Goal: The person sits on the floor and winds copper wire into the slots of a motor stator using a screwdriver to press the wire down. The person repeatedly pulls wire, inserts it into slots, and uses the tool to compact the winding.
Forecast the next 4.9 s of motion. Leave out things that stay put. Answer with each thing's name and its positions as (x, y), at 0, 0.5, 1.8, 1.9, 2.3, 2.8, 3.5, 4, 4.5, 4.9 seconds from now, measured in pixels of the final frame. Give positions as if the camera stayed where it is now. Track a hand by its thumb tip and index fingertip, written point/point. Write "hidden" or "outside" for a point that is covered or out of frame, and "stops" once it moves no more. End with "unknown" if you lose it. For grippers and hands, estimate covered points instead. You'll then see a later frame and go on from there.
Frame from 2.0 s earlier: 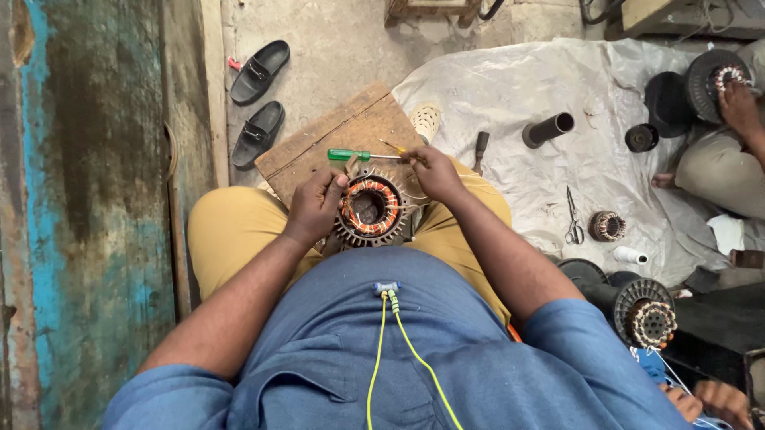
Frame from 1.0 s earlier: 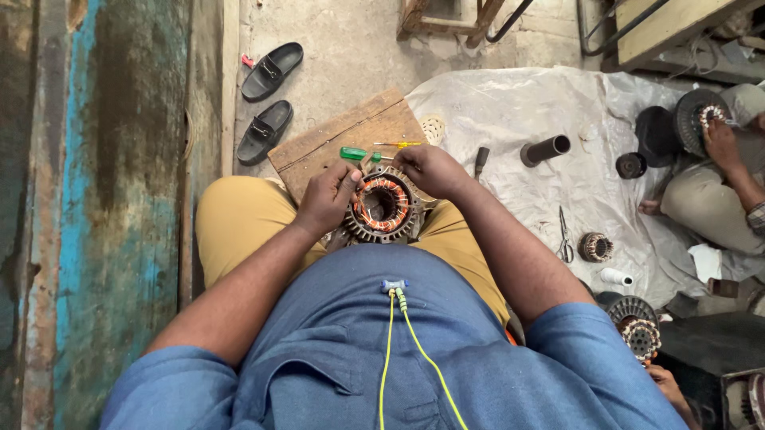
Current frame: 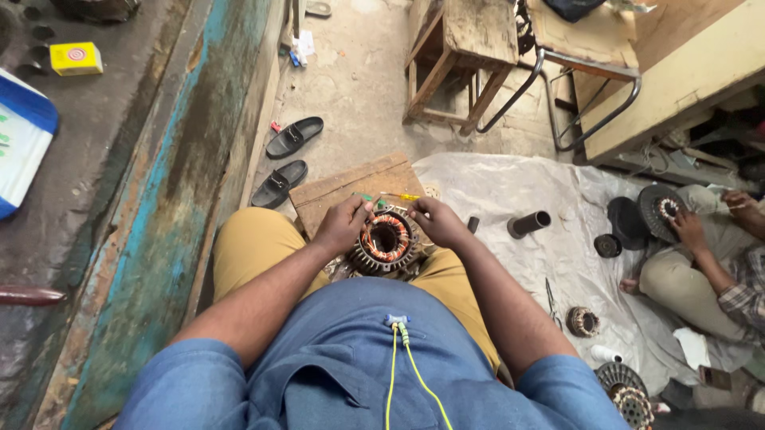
white binding string: (392, 198) (399, 208) (426, 220) (424, 219) (402, 203) (388, 213) (380, 214) (392, 234) (432, 271) (489, 338)
right hand: (411, 214)/(413, 213) (413, 233)/(403, 221) (458, 282)/(459, 286) (459, 277)/(459, 276) (413, 221)/(415, 201) (398, 217)/(398, 211) (384, 210)/(382, 217) (407, 253)/(401, 255) (490, 330)/(480, 325) (582, 383)/(580, 376)

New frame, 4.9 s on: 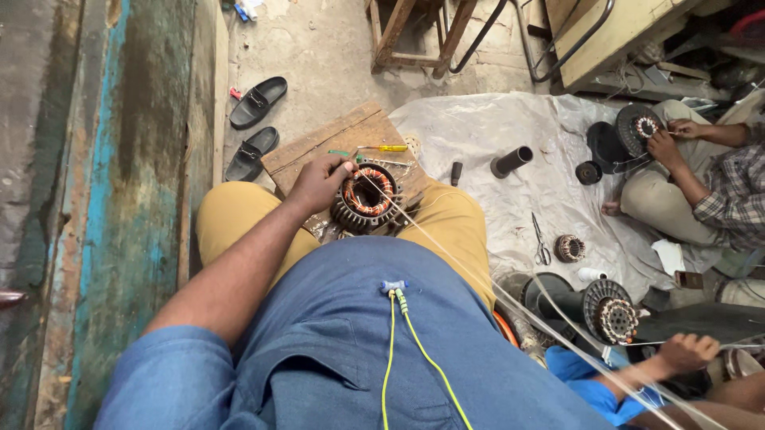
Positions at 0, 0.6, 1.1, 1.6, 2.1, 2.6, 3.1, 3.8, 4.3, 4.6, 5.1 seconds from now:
white binding string: (478, 281) (452, 257) (469, 287) (473, 293) (474, 294) (475, 298) (473, 296) (473, 296) (444, 268) (442, 266) (425, 217)
left hand: (349, 166)/(352, 167) (348, 164)/(351, 166) (346, 162)/(351, 165) (356, 152)/(355, 160) (326, 97)/(324, 105) unknown
right hand: (570, 311)/(568, 305) (392, 198)/(392, 179) (376, 194)/(375, 188) (380, 192)/(380, 194) (383, 192)/(382, 197) (384, 193)/(384, 195) (384, 193)/(382, 194) (383, 192)/(380, 193) (381, 191)/(377, 192) (381, 192)/(377, 194) (456, 161)/(454, 151)

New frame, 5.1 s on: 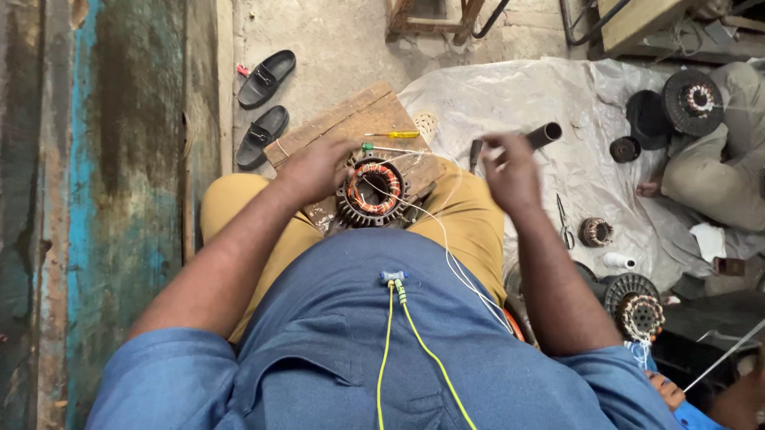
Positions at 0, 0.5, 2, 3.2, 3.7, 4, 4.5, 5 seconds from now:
white binding string: (436, 221) (398, 152) (395, 156) (393, 153) (396, 155) stops
left hand: (350, 170)/(353, 142) (349, 171)/(352, 161) (341, 166)/(343, 160) (337, 164)/(337, 157) (344, 157)/(342, 155) stops
right hand: (471, 160)/(470, 148) (371, 193)/(366, 185) (374, 203)/(363, 187) stops

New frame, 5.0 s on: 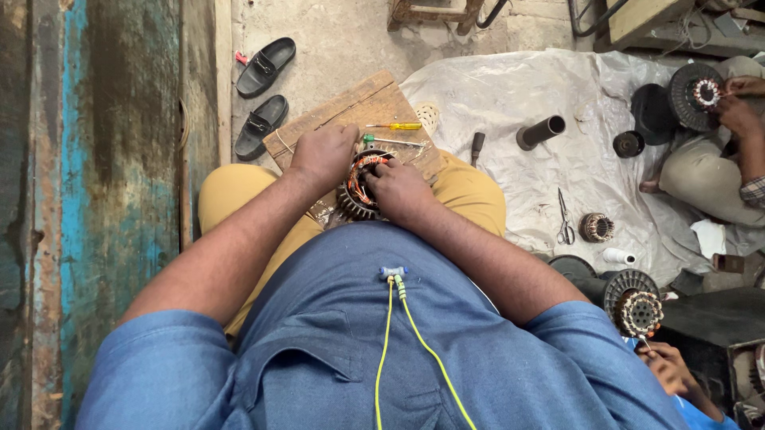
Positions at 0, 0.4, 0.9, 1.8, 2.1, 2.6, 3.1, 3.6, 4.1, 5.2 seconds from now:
motor stator with copper windings in finned housing: (373, 184) (374, 184) (371, 184) (369, 183) (372, 187) (378, 186) (378, 186) (378, 186) (381, 186) (397, 186)
white binding string: (406, 145) (409, 144) (352, 149) (349, 142) (347, 142) (390, 194) (425, 189) (434, 217) (416, 247) (423, 240)
left hand: (349, 144)/(347, 140) (350, 142)/(346, 140) (347, 131)/(342, 127) (339, 106)/(334, 104) (331, 101)/(326, 99) (295, 66)/(293, 69) (183, 1)/(181, 2) (291, 88)/(298, 64) (372, 167)/(366, 166) (375, 166)/(374, 164)
right hand: (379, 193)/(367, 176) (378, 193)/(367, 176) (379, 194)/(368, 177) (380, 196)/(368, 178) (380, 195)/(366, 175) (444, 242)/(429, 218) (618, 294)/(611, 242) (558, 349)/(531, 318) (480, 396)/(453, 372) (475, 217)/(467, 204)

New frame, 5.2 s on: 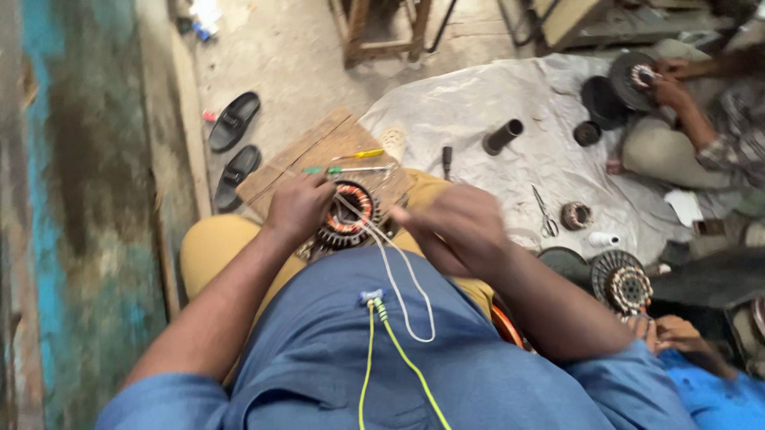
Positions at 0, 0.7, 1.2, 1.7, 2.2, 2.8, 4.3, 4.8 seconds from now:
motor stator with copper windings in finned housing: (347, 211) (370, 220) (370, 220) (367, 220) (358, 224) (350, 227) (328, 216) (323, 217)
white binding string: (388, 257) (395, 252) (392, 247) (391, 246) (383, 248) (383, 250) (368, 236) (367, 240)
left hand: (329, 196)/(328, 194) (354, 212)/(354, 203) (356, 222)/(354, 217) (358, 223)/(355, 220) (355, 229)/(351, 224) (351, 229)/(353, 222) (308, 186)/(303, 195) (310, 185)/(305, 187)
right hand: (412, 229)/(399, 219) (351, 204)/(344, 194) (352, 205)/(347, 199) (348, 201)/(343, 195) (341, 203)/(335, 196) (338, 202)/(331, 198) (329, 203)/(325, 197) (325, 204)/(324, 197)

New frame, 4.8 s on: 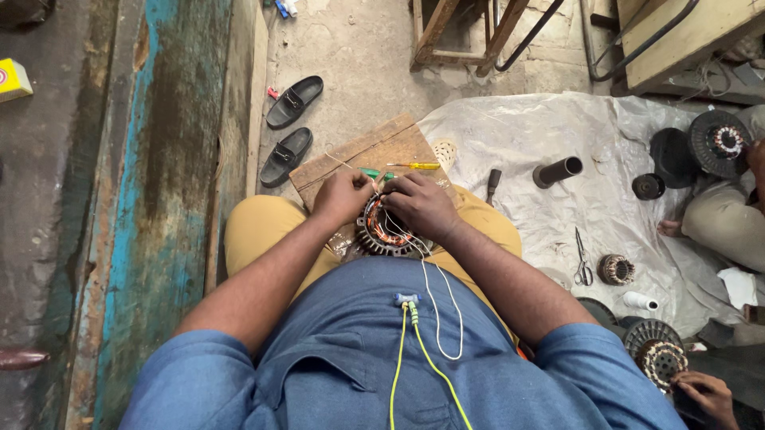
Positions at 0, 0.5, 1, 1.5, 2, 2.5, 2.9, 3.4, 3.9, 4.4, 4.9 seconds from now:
white binding string: (418, 251) (357, 168) (373, 191) (380, 194) (322, 162) (336, 164) (363, 169) (351, 166) (362, 162) (356, 157) (356, 155)
left hand: (374, 185)/(368, 186) (267, 49)/(256, 41) (360, 178)/(344, 184) (373, 177)/(371, 180) (320, 130)/(282, 103) (369, 183)/(361, 193) (356, 145)/(360, 152) (331, 109)/(337, 121) (358, 114)/(361, 124) (346, 109)/(351, 119) (329, 118)/(334, 117)
right hand: (387, 208)/(388, 202) (390, 208)/(387, 202) (389, 205)/(388, 198) (390, 207)/(390, 201) (385, 206)/(385, 201) (381, 208)/(382, 202) (381, 209)/(382, 203) (381, 210)/(381, 203) (379, 191)/(375, 177) (368, 181)/(364, 181) (372, 173)/(367, 177)

